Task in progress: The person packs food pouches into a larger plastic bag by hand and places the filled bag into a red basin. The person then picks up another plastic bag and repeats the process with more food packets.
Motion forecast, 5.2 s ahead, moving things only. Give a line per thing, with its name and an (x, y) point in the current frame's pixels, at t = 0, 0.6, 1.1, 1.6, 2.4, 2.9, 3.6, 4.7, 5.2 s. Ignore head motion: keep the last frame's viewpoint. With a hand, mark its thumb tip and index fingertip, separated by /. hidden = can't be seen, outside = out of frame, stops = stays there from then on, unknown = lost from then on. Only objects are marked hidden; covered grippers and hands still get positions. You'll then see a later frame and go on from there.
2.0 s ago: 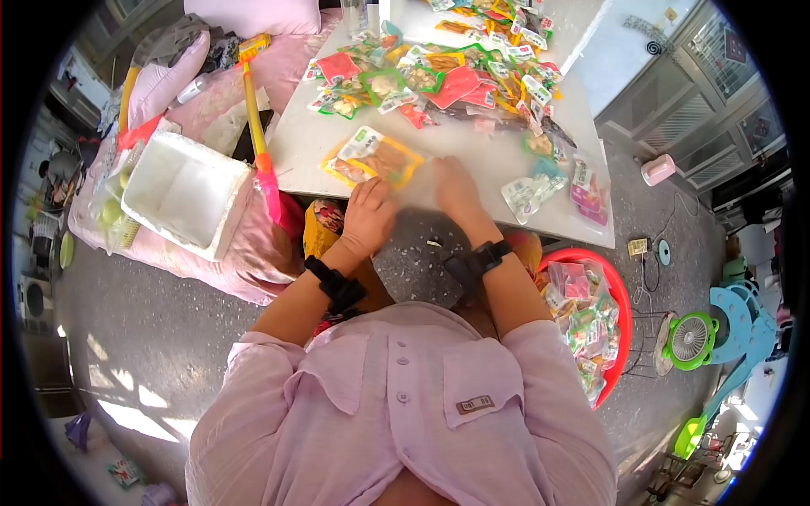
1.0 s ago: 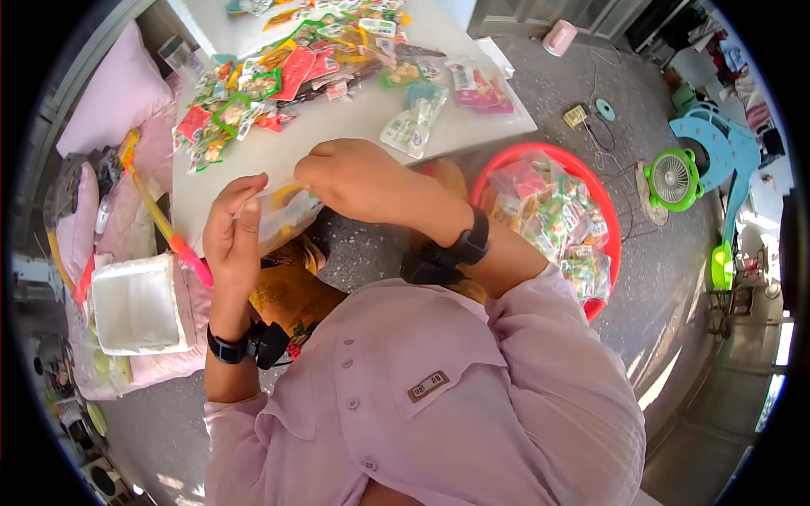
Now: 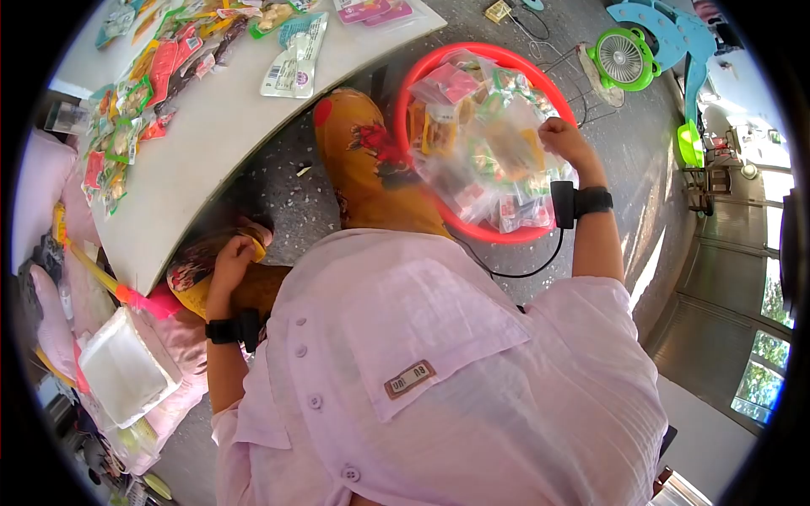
clear bag of yellow food pouches: (516, 149) (519, 196) (486, 203) hidden hidden hidden hidden hidden hidden
clear plastic bag: hidden hidden hidden hidden hidden (91, 301) (137, 239) (143, 228) (147, 224)
left hand: (251, 247)/(252, 244) (249, 247)/(249, 244) (221, 256)/(221, 250) (136, 356)/(129, 358) (141, 363)/(146, 364) (117, 309)/(111, 303) (121, 256)/(119, 247) (170, 195)/(174, 197) (161, 198)/(167, 200)
right hand: (540, 134)/(541, 136) (501, 201)/(502, 201) (462, 126)/(462, 123) (333, 128)/(327, 116) unknown

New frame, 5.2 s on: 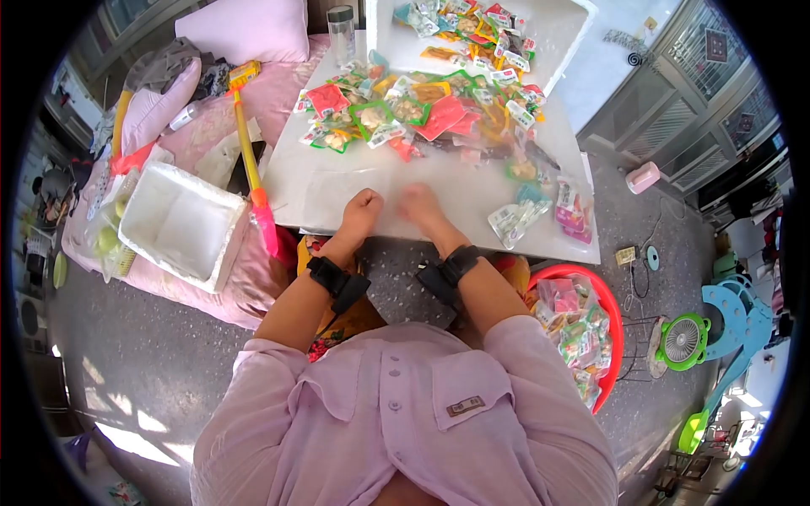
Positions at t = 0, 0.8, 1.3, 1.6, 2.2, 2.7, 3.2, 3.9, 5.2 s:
clear plastic bag: (347, 196) (351, 201) (350, 198) (352, 198) (349, 204) (351, 203) (353, 199) (356, 195) (370, 191)
clear pouch of dark food: (453, 148) (453, 148) (458, 145) (449, 159) (437, 202) (441, 205) (442, 198) (432, 217) (383, 186)
left hand: (380, 200)/(381, 206) (385, 207)/(383, 210) (392, 216)/(389, 214) (395, 218)/(390, 214) (384, 208)/(382, 208) (394, 215)/(389, 214) (393, 214)/(391, 210) (395, 211)/(394, 208) (407, 216)/(407, 211)
right hand: (399, 198)/(400, 192) (405, 199)/(404, 194) (470, 155)/(473, 155) (465, 179)/(464, 170) (483, 223)/(479, 216) (480, 230)/(478, 214) (487, 213)/(480, 213) (461, 232)/(461, 224) (425, 207)/(420, 201)

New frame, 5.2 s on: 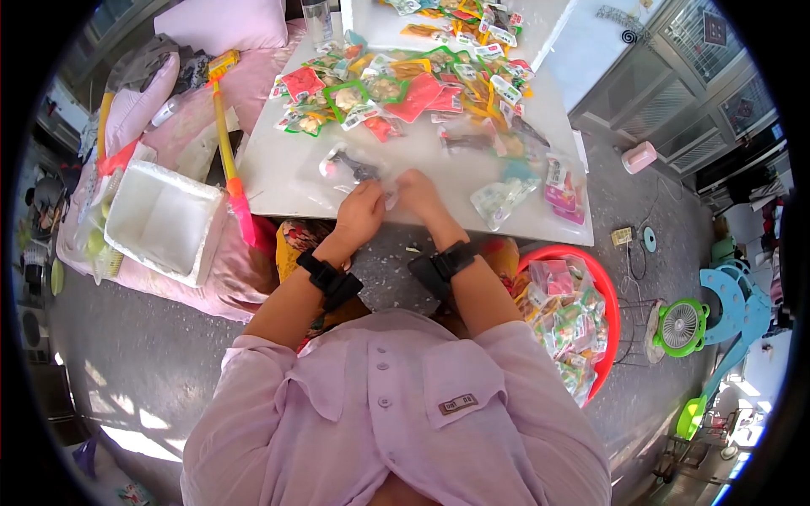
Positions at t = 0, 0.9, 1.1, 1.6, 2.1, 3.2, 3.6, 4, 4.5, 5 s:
clear pouch of dark food: (468, 140) (455, 143) (437, 156) (415, 244) (412, 249) (441, 215) (421, 210) (413, 207) (367, 196) (343, 187)
left hand: (381, 198)/(381, 194) (381, 205)/(380, 200) (386, 203)/(384, 182) (411, 241)/(408, 225) (393, 225)/(389, 215) (380, 208)/(372, 191) (376, 197)/(374, 196) (379, 200)/(374, 197) (384, 207)/(379, 205) (380, 214)/(378, 211)
right hand: (402, 189)/(397, 182) (440, 164)/(441, 163) (435, 174)/(435, 172) (436, 249)/(425, 236) (439, 253)/(434, 245) (462, 224)/(456, 215) (436, 217)/(430, 208) (431, 212)/(425, 202) (394, 201)/(388, 199) (386, 194)/(379, 192)

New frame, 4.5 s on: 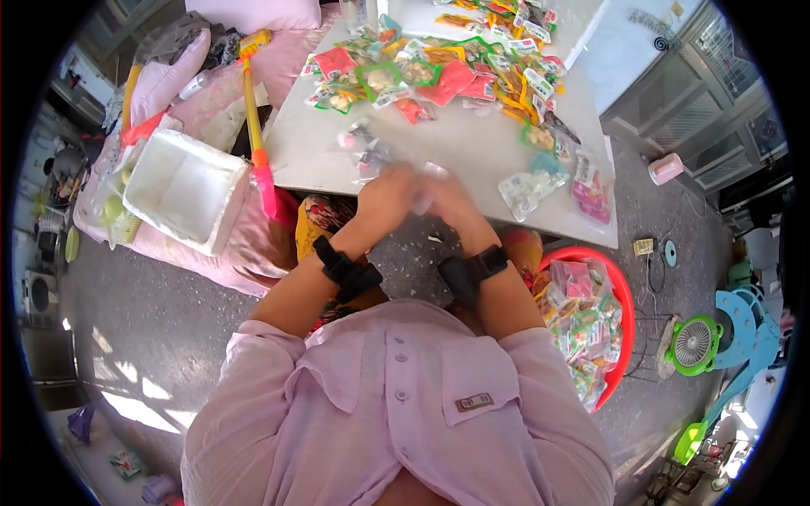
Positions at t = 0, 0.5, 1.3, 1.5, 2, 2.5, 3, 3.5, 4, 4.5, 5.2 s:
clear plastic bag: (373, 158) (371, 158) (368, 150) (367, 148) (356, 151) (359, 153) (359, 154) (360, 156) (361, 158) (391, 174) (465, 212)
clear pouch of dark food: (395, 171) (371, 160) hidden hidden hidden hidden hidden hidden hidden hidden hidden
clear pouch of dark food: hidden hidden hidden hidden (496, 128) (494, 188) (452, 196) (420, 174) (374, 155) hidden hidden
left hand: (410, 185)/(406, 183) (407, 192)/(405, 189) (405, 183)/(398, 158) (406, 188)/(398, 163) (410, 197)/(405, 175) (396, 180)/(396, 176) (395, 179)/(395, 174) (398, 178)/(399, 172) (405, 183)/(406, 175) (402, 177)/(406, 170) (438, 246)/(444, 227)
right hand: (421, 180)/(415, 178) (414, 173)/(406, 171) (483, 138)/(485, 131) (474, 122)/(477, 114) (506, 147)/(509, 136) (529, 212)/(521, 192) (490, 207)/(482, 189) (453, 188)/(446, 171) (411, 165)/(406, 165) (420, 195)/(410, 193) (477, 211)/(467, 208)

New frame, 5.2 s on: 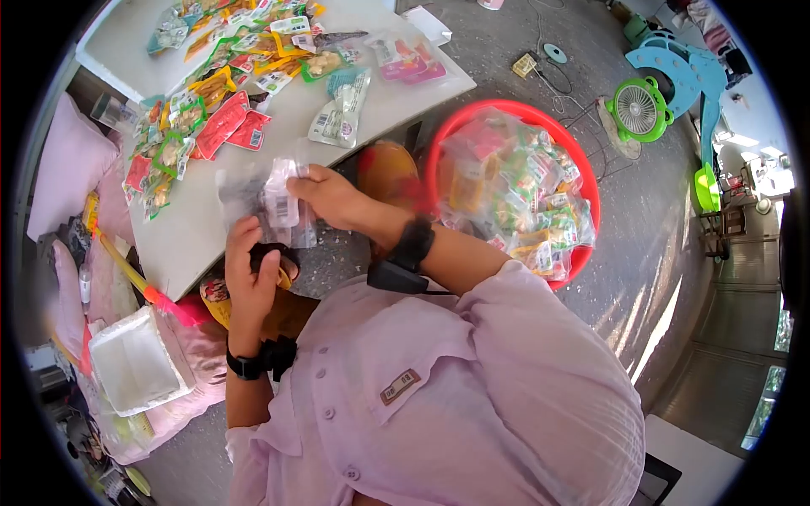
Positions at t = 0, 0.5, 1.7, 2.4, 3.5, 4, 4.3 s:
clear plastic bag: (266, 202) (548, 138) (474, 176) stops
clear plastic bag: hidden hidden hidden hidden (143, 342) (201, 256) (216, 253)
left hand: (271, 249)/(260, 230) (273, 275)/(273, 272) (247, 279)/(247, 275) (163, 351)/(162, 351) (140, 349)/(142, 346) (147, 289)/(162, 257) (170, 266)/(181, 256)
right hand: (290, 184)/(283, 189) (569, 146)/(561, 138) (461, 138)/(457, 137) (360, 181)/(357, 171) (359, 179)/(353, 171) (264, 226)/(249, 228) (259, 207)/(260, 214)

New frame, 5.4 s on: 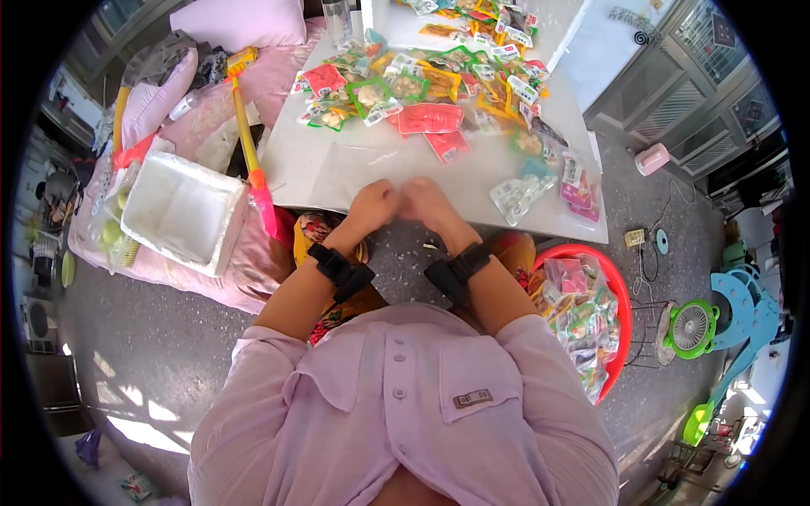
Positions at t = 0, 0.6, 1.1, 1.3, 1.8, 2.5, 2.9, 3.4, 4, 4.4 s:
red food pouch: (430, 119) (430, 119) (428, 119) (427, 120) (446, 135) (440, 180) (415, 188) (390, 172) (379, 166) (373, 163)
left hand: (396, 195)/(391, 197) (384, 186)/(382, 181) (395, 197)/(388, 186) (397, 196)/(388, 188) (394, 195)/(387, 190) (395, 195)/(394, 186) (402, 195)/(401, 189) (402, 195)/(405, 185) (396, 200)/(405, 182) (392, 199)/(390, 188)
right hand: (405, 185)/(401, 192) (439, 149)/(443, 152) (447, 119)/(464, 112) (441, 123)/(456, 115) (466, 142)/(469, 139) (457, 190)/(460, 188) (438, 197)/(436, 201) (418, 181)/(413, 189) (406, 182)/(403, 183) (450, 154)/(460, 150)

